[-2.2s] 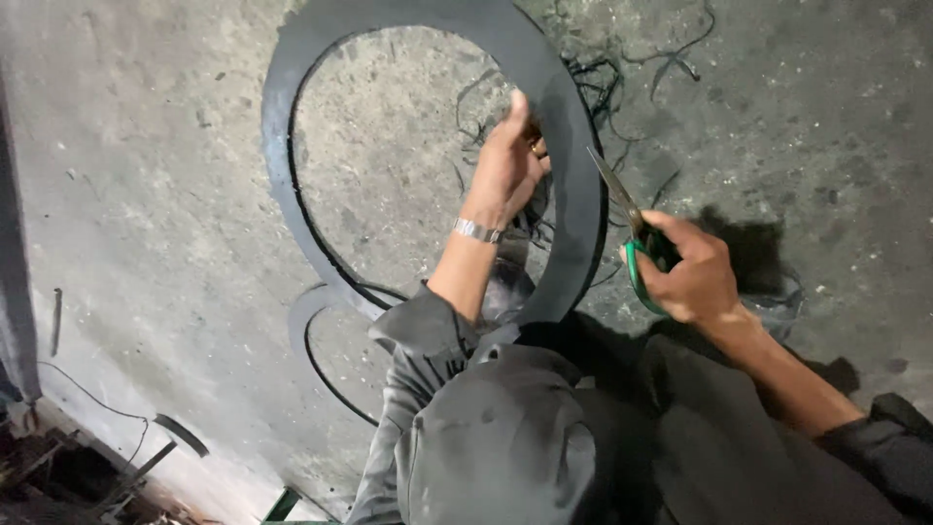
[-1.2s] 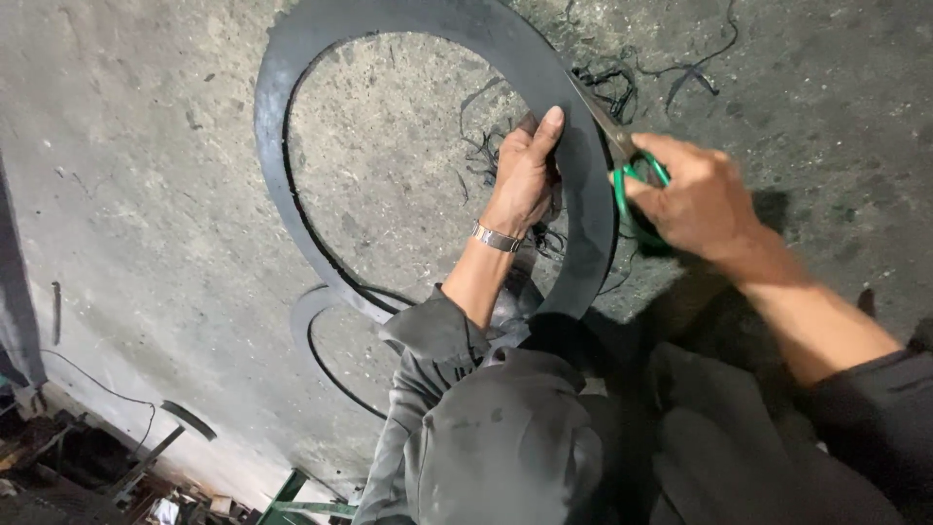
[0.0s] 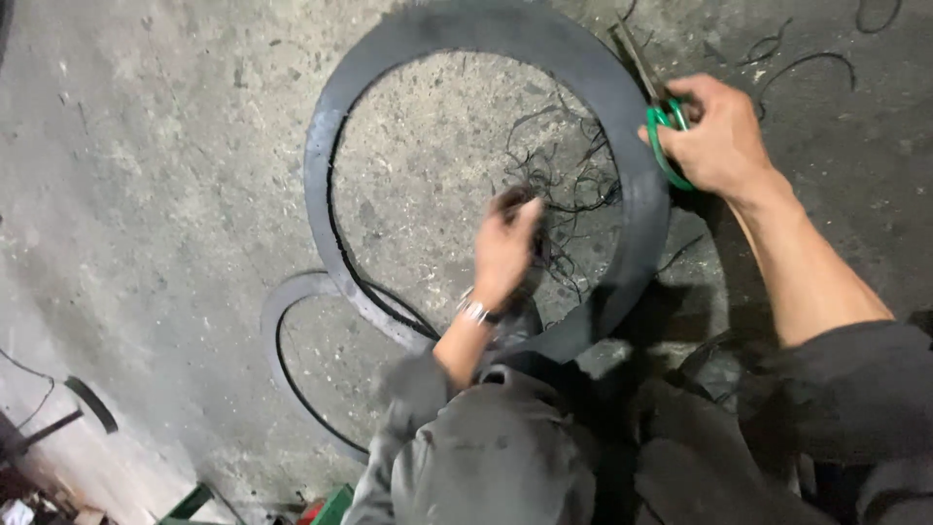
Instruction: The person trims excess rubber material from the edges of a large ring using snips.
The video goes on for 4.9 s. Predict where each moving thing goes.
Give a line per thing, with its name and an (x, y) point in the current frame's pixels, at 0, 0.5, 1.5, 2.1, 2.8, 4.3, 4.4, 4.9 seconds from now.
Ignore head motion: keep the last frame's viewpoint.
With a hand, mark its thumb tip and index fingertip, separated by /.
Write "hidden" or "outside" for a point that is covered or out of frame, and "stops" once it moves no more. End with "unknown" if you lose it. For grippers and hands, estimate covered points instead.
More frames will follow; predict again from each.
large black rubber ring: (639, 163) (690, 208) (618, 206) (620, 216) (622, 219) (623, 226) (625, 226) (610, 171)
green-handled snips: (660, 108) (742, 187) (671, 288) (656, 291) (649, 290) (662, 195) (661, 181) (677, 192)
left hand: (531, 206)/(513, 194) (426, 349)/(452, 360) (606, 181)/(615, 185) (615, 182)/(619, 190) (615, 186)/(618, 187) (618, 194)/(625, 188) (618, 195)/(625, 186) (577, 107)/(595, 111)
right hand: (643, 136)/(666, 88) (716, 202)/(741, 175) (650, 310)/(679, 277) (644, 317)/(648, 304) (634, 310)/(660, 283) (658, 210)/(669, 187) (659, 196)/(667, 177) (659, 211)/(674, 179)

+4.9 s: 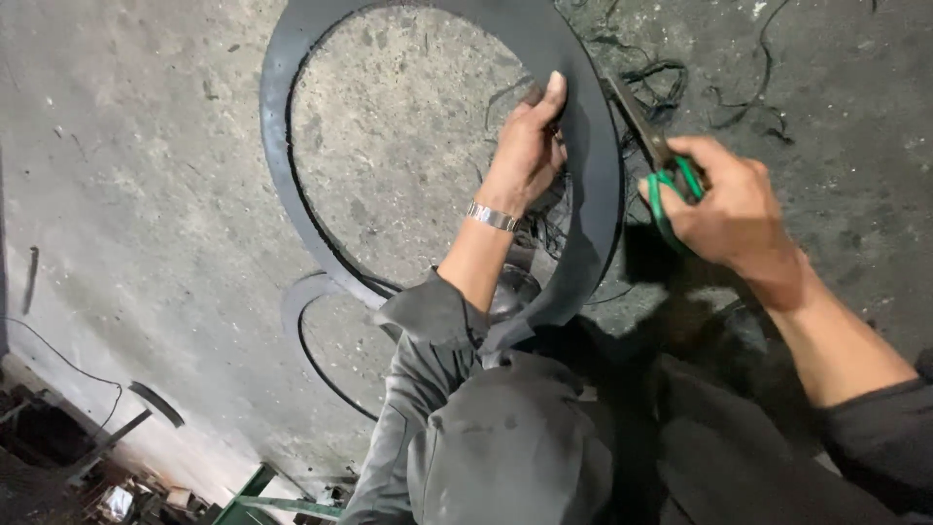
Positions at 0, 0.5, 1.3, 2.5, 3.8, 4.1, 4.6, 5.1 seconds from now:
large black rubber ring: (592, 143) (593, 138) (620, 142) (599, 161) (604, 180) (611, 181) stops
green-handled snips: (662, 160) (653, 157) (611, 40) (610, 69) (630, 243) (642, 248) (660, 262) (659, 258)
left hand: (549, 77)/(571, 79) (559, 87)/(579, 82) (593, 110)/(605, 103) (576, 121)/(594, 115) (443, 261)/(432, 251) (589, 153)/(603, 176) (596, 141)/(612, 146) (597, 145)/(614, 156)
right hand: (644, 183)/(659, 146) (640, 177)/(657, 136) (608, 66)/(623, 30) (584, 106)/(619, 51) (598, 270)/(617, 240) (621, 271)/(642, 235) (648, 285)/(661, 259) (647, 282)/(646, 272)

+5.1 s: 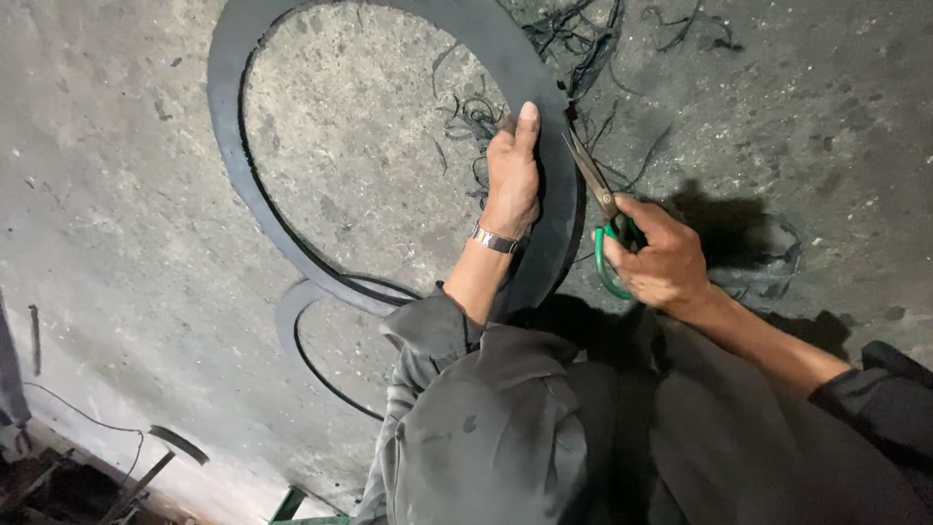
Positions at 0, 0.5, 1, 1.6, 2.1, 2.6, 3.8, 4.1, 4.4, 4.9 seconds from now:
large black rubber ring: (555, 149) (557, 152) (555, 153) (548, 145) (546, 107) (594, 108) (539, 140) stops
green-handled snips: (611, 214) (601, 188) (588, 138) (556, 53) (537, 21) (601, 39) (604, 210) (596, 195) (589, 172) (581, 138)
left hand: (529, 108)/(551, 116) (529, 113)/(551, 119) (530, 118)/(551, 117) (530, 120)/(548, 126) (543, 141)/(544, 136) (437, 321)/(439, 338) (503, 88)/(529, 101) (505, 95)/(528, 97) (512, 97)/(533, 99) (513, 103)/(532, 99)
right hand: (605, 242)/(600, 232) (594, 208)/(614, 169) (585, 149)/(586, 128) (561, 70)/(563, 34) (525, 58)/(542, 1) (584, 78)/(601, 27) (595, 228)/(611, 189) (588, 215)/(603, 176) (581, 194)/(596, 156) (575, 164)/(588, 125)

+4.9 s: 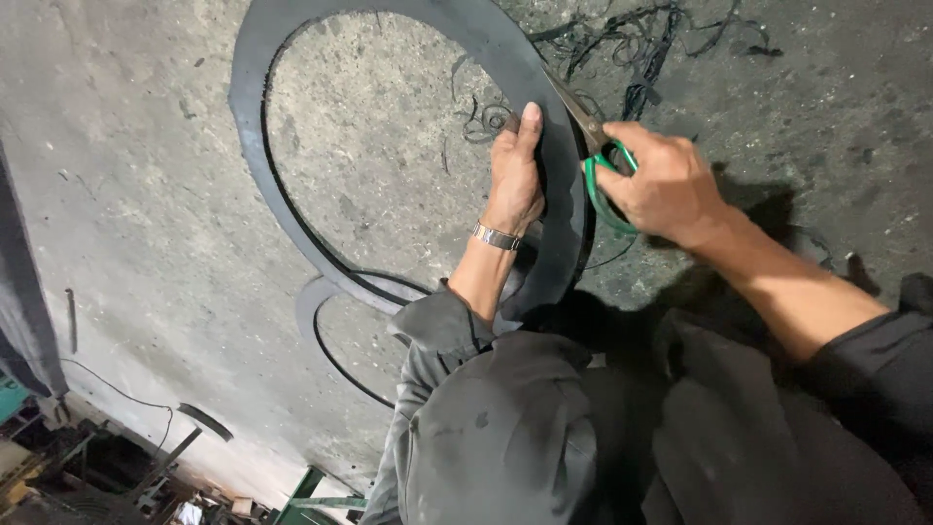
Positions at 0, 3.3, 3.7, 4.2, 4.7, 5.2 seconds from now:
large black rubber ring: (561, 149) (446, 47) (510, 102) (558, 148) (564, 159) (567, 163)
green-handled snips: (599, 146) hidden (589, 221) (642, 238) (620, 246) (615, 232)
left hand: (530, 108)/(550, 104) (440, 246)/(439, 234) (505, 131)/(540, 149) (530, 109)/(559, 134) (535, 116)/(558, 117) (539, 125)/(561, 122)
right hand: (592, 173)/(607, 132) (564, 228)/(578, 177) (564, 238)/(586, 186) (632, 260)/(656, 215) (612, 278)/(615, 243) (607, 255)/(625, 215)

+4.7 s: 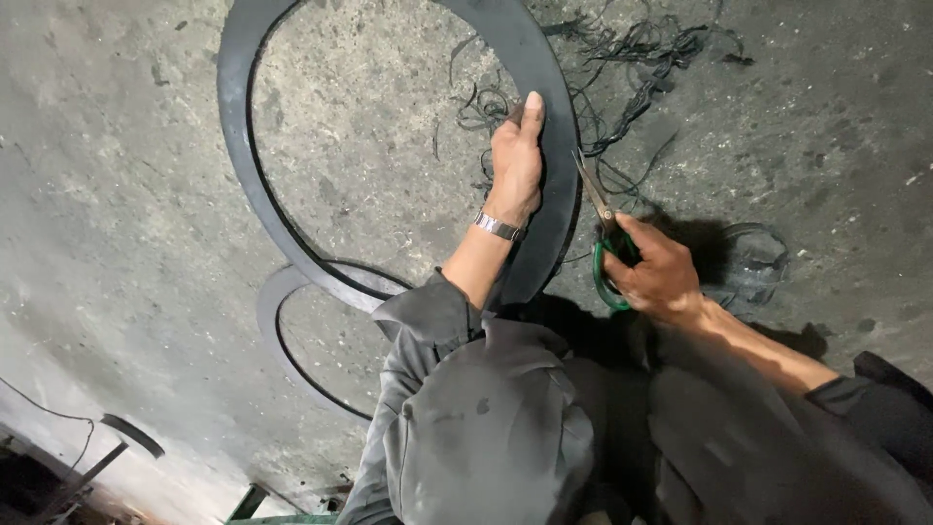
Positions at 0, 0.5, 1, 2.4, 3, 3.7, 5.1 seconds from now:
large black rubber ring: (558, 143) (561, 147) (565, 152) (554, 103) (584, 80) (603, 118) (569, 144)
green-handled snips: (608, 227) (605, 214) (598, 187) (572, 39) (594, 16) (640, 105) (616, 207)
left hand: (536, 96)/(554, 103) (539, 105)/(557, 108) (548, 110)/(566, 127) (553, 123)/(564, 140) (507, 176)/(492, 162) (356, 302)/(379, 314) (550, 87)/(562, 94)
right hand: (598, 259)/(604, 224) (596, 235)/(615, 198) (589, 207)/(606, 178) (570, 52)/(578, 14) (578, 56)/(596, 1) (619, 133)/(636, 101) (608, 242)/(603, 223)

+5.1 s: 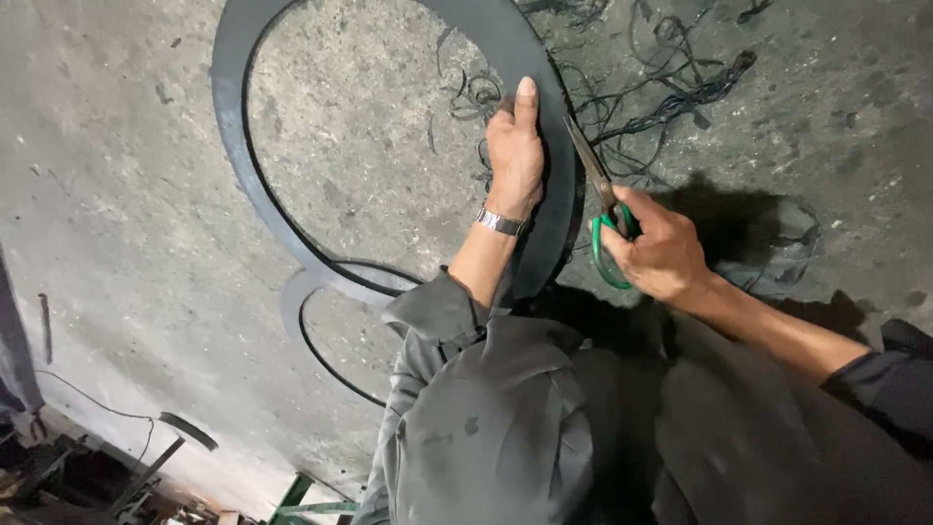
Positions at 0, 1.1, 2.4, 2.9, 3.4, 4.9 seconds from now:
large black rubber ring: (555, 139) (553, 137) (546, 92) (596, 101) (532, 140) (546, 151)
green-handled snips: (608, 204) (588, 113) (551, 25) (613, 57) (574, 180) (586, 188)
left hand: (525, 83)/(543, 85) (526, 94)/(542, 112) (501, 156)/(501, 152) (441, 314)/(467, 332) (371, 285)/(353, 291) (515, 111)/(538, 138)
right hand: (603, 241)/(595, 223) (584, 138)/(595, 103) (541, 62)/(552, 12) (597, 92)/(613, 44) (556, 208)/(570, 175) (577, 212)/(596, 176)

